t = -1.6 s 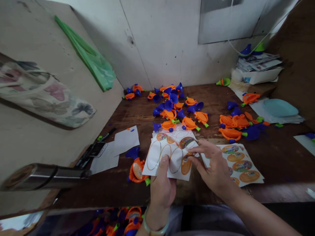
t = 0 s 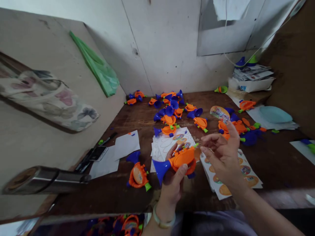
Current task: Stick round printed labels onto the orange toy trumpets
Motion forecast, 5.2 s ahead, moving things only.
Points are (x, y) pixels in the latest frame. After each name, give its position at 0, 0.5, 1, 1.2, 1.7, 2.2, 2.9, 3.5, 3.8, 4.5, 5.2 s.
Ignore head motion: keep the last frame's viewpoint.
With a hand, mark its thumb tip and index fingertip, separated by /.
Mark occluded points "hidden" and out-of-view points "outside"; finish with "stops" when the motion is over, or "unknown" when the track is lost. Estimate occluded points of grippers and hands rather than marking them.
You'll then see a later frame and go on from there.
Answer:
orange toy trumpet: (182, 159) (188, 163) (188, 160) (187, 159) (187, 161) (184, 159) (185, 158) (186, 157) (186, 157) (186, 156) (186, 160)
orange oval sticker: (198, 153) (195, 160) (196, 159) (195, 157) (192, 162) (188, 163) hidden hidden hidden hidden hidden
oval cartoon picture sticker: (220, 113) (214, 125) (214, 125) (213, 125) (215, 124) (208, 124) (185, 150) (191, 160) (191, 159) (190, 161) (189, 162)
left hand: (186, 162)/(176, 144) (198, 176)/(182, 152) (195, 168)/(183, 152) (191, 165)/(182, 152) (190, 169)/(183, 154) (187, 169)/(178, 152) (187, 164)/(179, 146) (192, 172)/(179, 148) (192, 169)/(180, 148) (188, 166)/(181, 149) (188, 170)/(181, 154)
right hand: (201, 148)/(224, 120) (194, 160)/(218, 133) (195, 158)/(218, 133) (194, 157)/(216, 133) (199, 150)/(217, 129) (194, 147)/(214, 128) (193, 177)/(195, 151) (191, 159)/(199, 152) (191, 159)/(198, 152) (193, 158)/(197, 154) (194, 151)/(204, 137)

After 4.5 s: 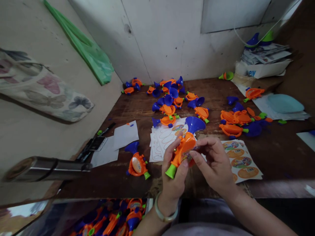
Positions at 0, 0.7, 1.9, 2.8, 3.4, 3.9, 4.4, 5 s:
white sticker backing sheet: (171, 133) (171, 133) (176, 140) (189, 171) (184, 163) (193, 166) (193, 167) (183, 140)
orange toy trumpet: (184, 149) (183, 154) (141, 164) stops
oval cartoon picture sticker: (188, 154) (187, 155) (143, 164) stops
orange oval sticker: hidden hidden (178, 134) hidden hidden (185, 159) (190, 146) (200, 106)
oval cartoon picture sticker: hidden hidden (173, 128) (177, 141) (180, 155) (194, 144) (203, 120) (211, 98)
orange oval sticker: hidden hidden (186, 147) hidden hidden (202, 173) (201, 170) (190, 143)
oval cartoon picture sticker: hidden hidden (182, 141) hidden hidden (194, 165) (193, 164) (186, 138)
left hand: (186, 158)/(179, 141) (186, 163)/(178, 146) (169, 140)/(167, 128) (186, 150)/(185, 140) (179, 137)/(173, 128) (189, 141)/(184, 132) (188, 137)/(181, 129) (179, 123)/(181, 122)
right hand: (191, 151)/(197, 147) (194, 143)/(205, 128) (186, 137)/(181, 130) (193, 153)/(185, 153) (197, 165)/(185, 166) (196, 153)/(196, 138) (198, 155)/(188, 160) (206, 120)/(206, 109)

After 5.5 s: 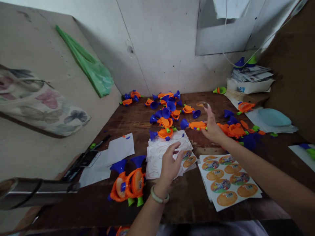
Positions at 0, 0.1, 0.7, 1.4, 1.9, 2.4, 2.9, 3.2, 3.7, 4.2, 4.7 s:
orange toy trumpet: (197, 125) (193, 136) (189, 162) (191, 166) (192, 165) (192, 164) (190, 166) (189, 166) (188, 167) (184, 165) (176, 165)
orange oval sticker: (200, 105) (200, 109) (203, 159) (195, 171) (196, 169) (195, 169) (197, 170) (195, 171) (190, 173) hidden hidden
oval cartoon picture sticker: (204, 104) (212, 102) (230, 127) (222, 129) (223, 127) (219, 133) (218, 133) (217, 135) (198, 131) (199, 149) (191, 172)
left hand: (183, 150)/(183, 144) (185, 151)/(183, 141) (190, 172)/(177, 148) (195, 176)/(182, 154) (194, 173)/(184, 155) (192, 172)/(181, 156) (191, 176)/(179, 158) (191, 176)/(180, 158) (189, 178)/(178, 158) (198, 182)/(177, 152) (180, 165)/(172, 149)
right hand: (200, 129)/(207, 104) (201, 137)/(218, 107) (210, 154)/(231, 130) (197, 168)/(224, 137) (199, 167)/(224, 136) (199, 166)/(221, 135) (203, 160)/(219, 141) (201, 161)/(215, 142) (195, 157)/(199, 133) (197, 171)/(196, 154) (193, 163)/(199, 160)

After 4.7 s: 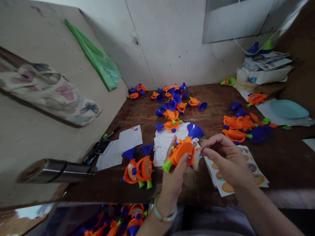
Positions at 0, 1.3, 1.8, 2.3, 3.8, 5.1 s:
white sticker backing sheet: (178, 137) (178, 137) (178, 137) (178, 137) (183, 157) (183, 157)
orange toy trumpet: (183, 152) (188, 153) (188, 152) (186, 154) (137, 163) (137, 163)
oval cartoon picture sticker: (198, 154) (195, 155) (194, 153) (189, 157) (137, 162) (137, 162)
orange oval sticker: hidden hidden hidden hidden (194, 154) (190, 160)
oval cartoon picture sticker: hidden hidden hidden hidden (187, 148) (184, 160)
left hand: (186, 152)/(178, 139) (198, 164)/(186, 144) (191, 159)/(185, 144) (190, 161)/(185, 146) (179, 129)/(179, 125) (179, 138)/(178, 140)
right hand: (199, 149)/(205, 147) (194, 149)/(202, 146) (193, 148)/(201, 146) (192, 144)/(197, 138) (196, 142)/(194, 139) (194, 158)/(183, 154)

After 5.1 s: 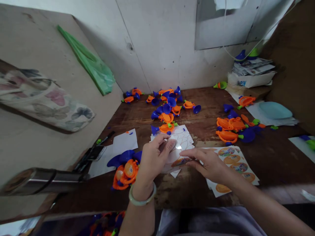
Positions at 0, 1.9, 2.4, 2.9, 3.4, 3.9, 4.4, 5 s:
white sticker backing sheet: (176, 159) (180, 160) (167, 151) stops
orange toy trumpet: (166, 128) (166, 128) (167, 126) (170, 137) (199, 145) (183, 153) (185, 154) (185, 152)
orange oval sticker: (184, 162) (195, 207) (183, 135) (182, 114) (207, 118) (194, 154) (190, 156) (189, 155)
oval cartoon picture sticker: (178, 162) (196, 195) (203, 123) (207, 102) (225, 115) (216, 117) (211, 121) (209, 120)
left hand: (173, 140)/(172, 143) (173, 133)/(176, 132) (171, 123)/(166, 120) (175, 142)/(168, 132) (203, 174)/(200, 163) (181, 167)/(171, 138) (191, 169)/(176, 140) (190, 161)/(178, 140)
right hand: (188, 160)/(177, 156) (197, 203)/(188, 202) (210, 168)/(213, 123) (185, 142)/(220, 100) (205, 133)/(225, 115) (201, 146)/(224, 120) (195, 150)/(216, 123) (195, 148)/(216, 123)

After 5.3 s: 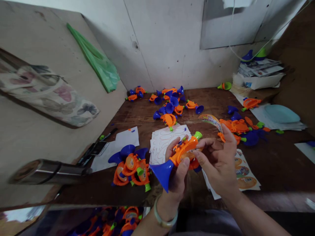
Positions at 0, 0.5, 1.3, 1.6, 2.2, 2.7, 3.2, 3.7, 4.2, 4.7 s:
orange toy trumpet: (121, 174) (121, 174) (121, 174) (121, 174) (121, 174) (121, 174) (121, 174) (121, 174) (92, 214) hidden
orange toy trumpet: (141, 173) (141, 173) (141, 173) (141, 173) (141, 173) (141, 173) (141, 173) (141, 173) (115, 223) hidden
orange toy trumpet: (130, 164) (130, 164) (130, 164) (130, 164) (130, 164) (130, 164) (130, 164) (130, 164) (107, 199) hidden
orange toy trumpet: (185, 152) (184, 154) (191, 147) (177, 149) (182, 154) (182, 153) (181, 157) (90, 178) (84, 230) hidden
oval cartoon picture sticker: (211, 121) (213, 117) (206, 118) (187, 153) (187, 157) (187, 157) (183, 157) (87, 174) (83, 231) hidden
left hand: (187, 158)/(178, 141) (188, 162)/(178, 144) (196, 166)/(180, 141) (176, 155)/(168, 138) (185, 166)/(176, 143) (184, 160)/(177, 145) (180, 165)/(173, 146) (65, 177)/(88, 169) unknown
right hand: (195, 150)/(217, 125) (197, 148)/(200, 140) (194, 155)/(211, 128) (192, 152)/(194, 145) (190, 149)/(193, 149) (190, 149)/(192, 150) (189, 145)/(216, 121) (169, 154)/(168, 139) (117, 221)/(115, 192) (166, 222)/(157, 223)

